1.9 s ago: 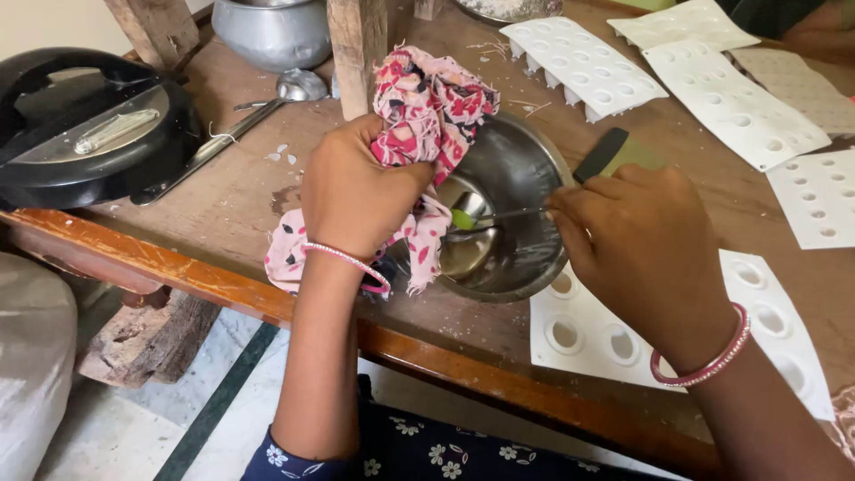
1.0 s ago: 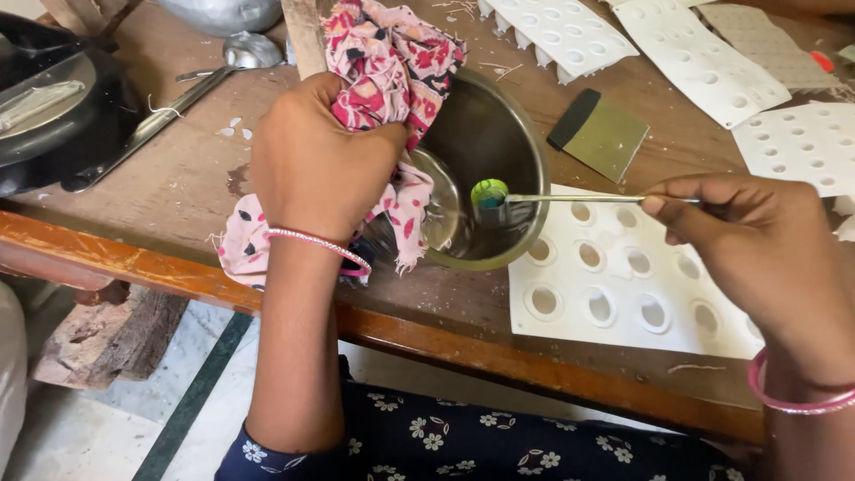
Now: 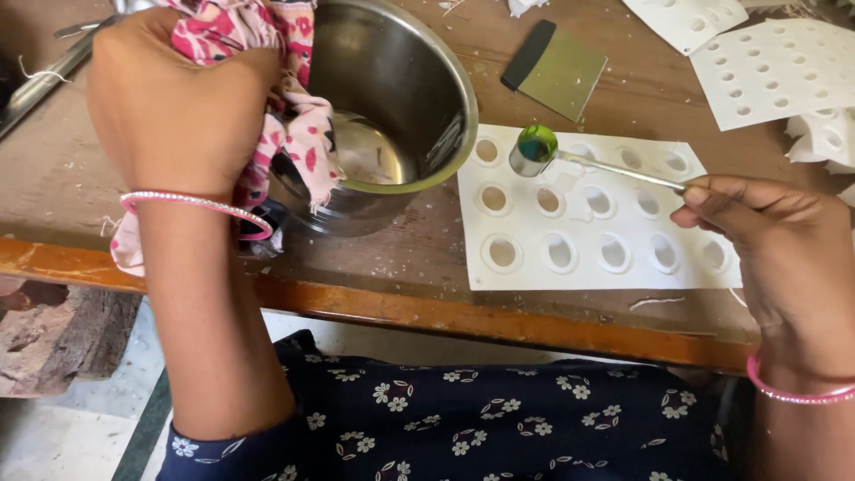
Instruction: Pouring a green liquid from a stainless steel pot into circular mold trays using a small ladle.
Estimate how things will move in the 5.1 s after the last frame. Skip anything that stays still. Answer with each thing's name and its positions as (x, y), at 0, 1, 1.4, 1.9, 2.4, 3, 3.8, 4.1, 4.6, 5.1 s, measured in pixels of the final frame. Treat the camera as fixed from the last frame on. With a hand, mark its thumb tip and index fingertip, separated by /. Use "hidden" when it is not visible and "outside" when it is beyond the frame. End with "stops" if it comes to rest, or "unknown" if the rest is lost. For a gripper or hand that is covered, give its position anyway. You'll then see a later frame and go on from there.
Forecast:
small steel ladle with green spout: (601, 166) (704, 212) (705, 214) (702, 213) (694, 222) (447, 166) (461, 148) (522, 132) (575, 126) (666, 131)
stainless steel pot: (366, 114) (331, 123) (331, 123) (334, 122) (339, 123) (391, 120) (369, 113) (365, 114) (365, 117) (342, 118)
pink patterned cloth: (261, 73) (205, 74) (213, 82) (222, 78) (222, 76) (285, 37) (264, 42) (254, 49) (240, 49) (207, 50)
left hand: (259, 56)/(231, 57) (222, 67)/(238, 85) (224, 74)/(246, 96) (233, 64)/(259, 87) (231, 83)/(249, 109) (304, 67)/(269, 55) (279, 72)/(240, 72) (280, 70)/(234, 63) (262, 63)/(218, 59) (230, 58)/(185, 48)
right hand: (702, 197)/(697, 188) (798, 259)/(790, 246) (791, 255)/(794, 238) (791, 252)/(801, 237) (780, 259)/(783, 240) (530, 177)/(523, 155) (546, 149)/(535, 148) (624, 138)/(612, 132) (686, 146)/(674, 137) (755, 162)/(747, 161)

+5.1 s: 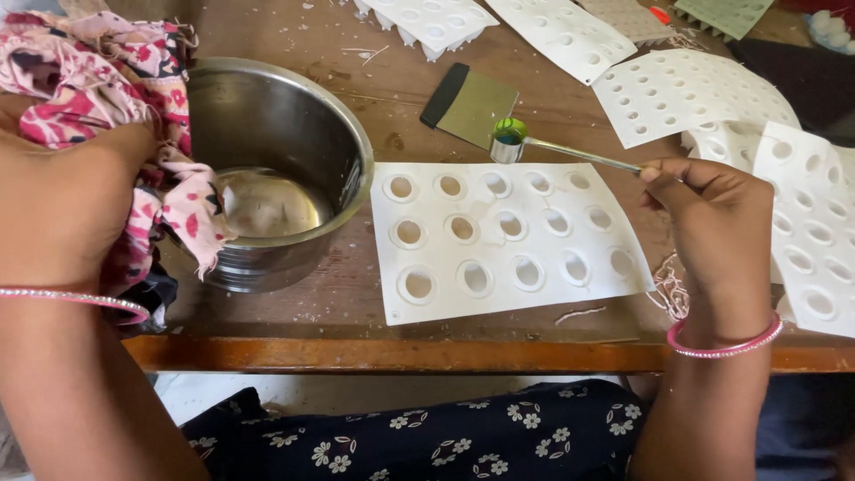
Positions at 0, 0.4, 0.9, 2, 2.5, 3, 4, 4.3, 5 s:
small steel ladle with green spout: (572, 152) (592, 173) (605, 209) (613, 215) (611, 219) (603, 220) (345, 199) (361, 196) (495, 141)
stainless steel pot: (262, 171) (266, 177) (264, 174) (264, 172) (263, 170) (262, 172) (301, 166) stops
pink patterned cloth: (114, 123) (130, 126) (130, 127) (140, 131) (139, 130) (140, 131) (187, 107) (188, 107) (175, 118)
left hand: (138, 128)/(91, 123) (144, 159)/(153, 149) (143, 136)/(170, 157) (150, 142)/(176, 158) (148, 134)/(179, 156) (147, 136)/(177, 156) (209, 131)/(173, 126) (209, 131)/(176, 131) (203, 129)/(161, 120)
right hand: (649, 174)/(643, 173) (670, 192)/(666, 192) (679, 233)/(673, 227) (687, 239)/(687, 227) (682, 241)/(683, 229) (681, 245)/(682, 229) (395, 173)/(394, 174) (418, 175)/(411, 176) (599, 133)/(581, 128)

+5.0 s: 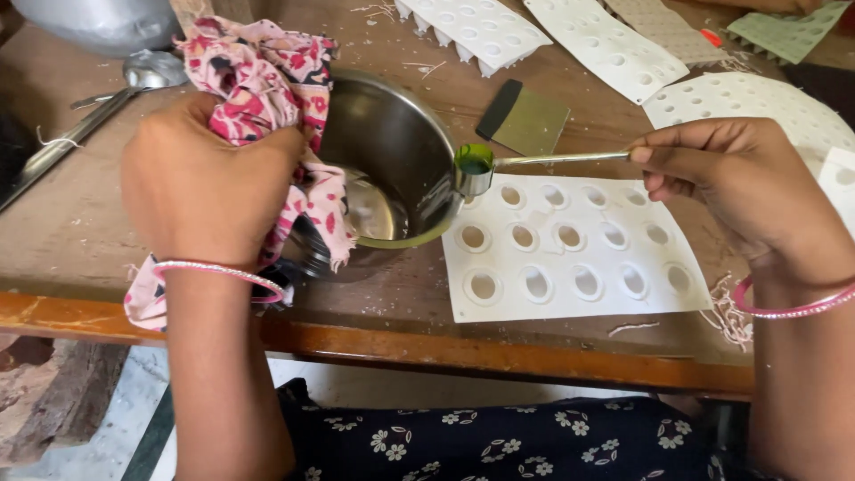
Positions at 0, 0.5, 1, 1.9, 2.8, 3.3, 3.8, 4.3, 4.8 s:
small steel ladle with green spout: (550, 159) (625, 165) (643, 175) (633, 183) (633, 180) (469, 193) (439, 204) (524, 197) (621, 173)
stainless steel pot: (366, 171) (368, 172) (361, 173) (363, 174) (370, 173) (406, 179) (397, 180) (400, 173) (391, 177)
pink patterned cloth: (265, 123) (262, 114) (250, 116) (247, 121) (264, 119) (327, 117) (322, 121) (312, 116) (291, 122)
left hand: (290, 134)/(251, 124) (277, 126)/(248, 118) (270, 129)/(247, 125) (272, 128)/(250, 116) (284, 136)/(256, 132) (341, 144)/(304, 138) (340, 139)/(302, 133) (328, 140)/(291, 143) (308, 138)/(270, 130)
right hand: (659, 157)/(640, 151) (710, 181)/(700, 178) (719, 190)/(713, 186) (705, 199)/(701, 189) (713, 205)/(705, 194) (547, 207)/(532, 183) (512, 196)/(501, 185) (620, 199)/(604, 198) (723, 196)/(707, 193)

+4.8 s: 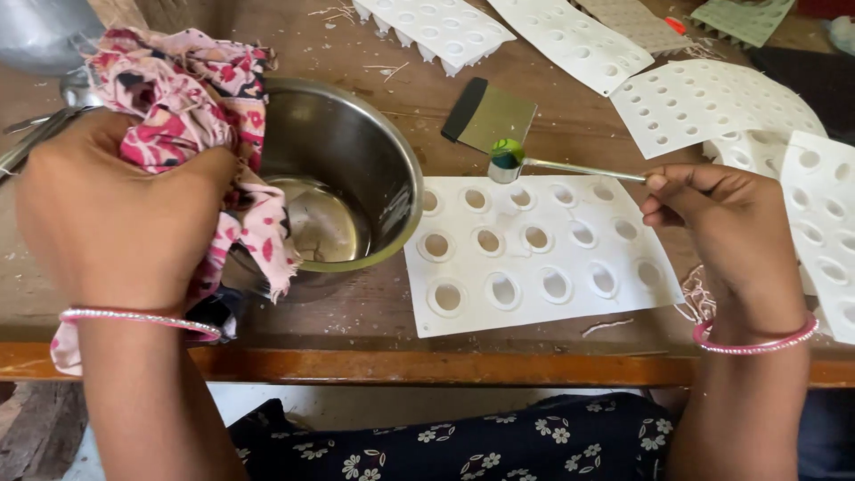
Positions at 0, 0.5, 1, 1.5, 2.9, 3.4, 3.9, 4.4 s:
small steel ladle with green spout: (568, 167) (596, 172) (586, 178) (585, 181) (417, 198) (358, 208) (389, 226) (486, 176)
stainless steel pot: (318, 187) (312, 185) (299, 190) (289, 195) (317, 188) (289, 212) (327, 200) (328, 187)
pink patterned cloth: (198, 136) (185, 136) (167, 142) (169, 155) (192, 138) (168, 159) (224, 137) (216, 134)
left hand: (217, 153)/(176, 147) (207, 149)/(180, 148) (198, 148)/(179, 149) (181, 155)/(203, 181) (214, 164)/(211, 197) (197, 214)/(218, 216) (231, 159)/(204, 139) (226, 152)/(187, 140)
right hand: (666, 186)/(650, 183) (669, 180)/(662, 179) (661, 188)/(652, 182) (659, 194)/(652, 183) (496, 192)/(486, 182) (408, 203)/(401, 192) (453, 205)/(441, 207) (581, 170)/(567, 168)

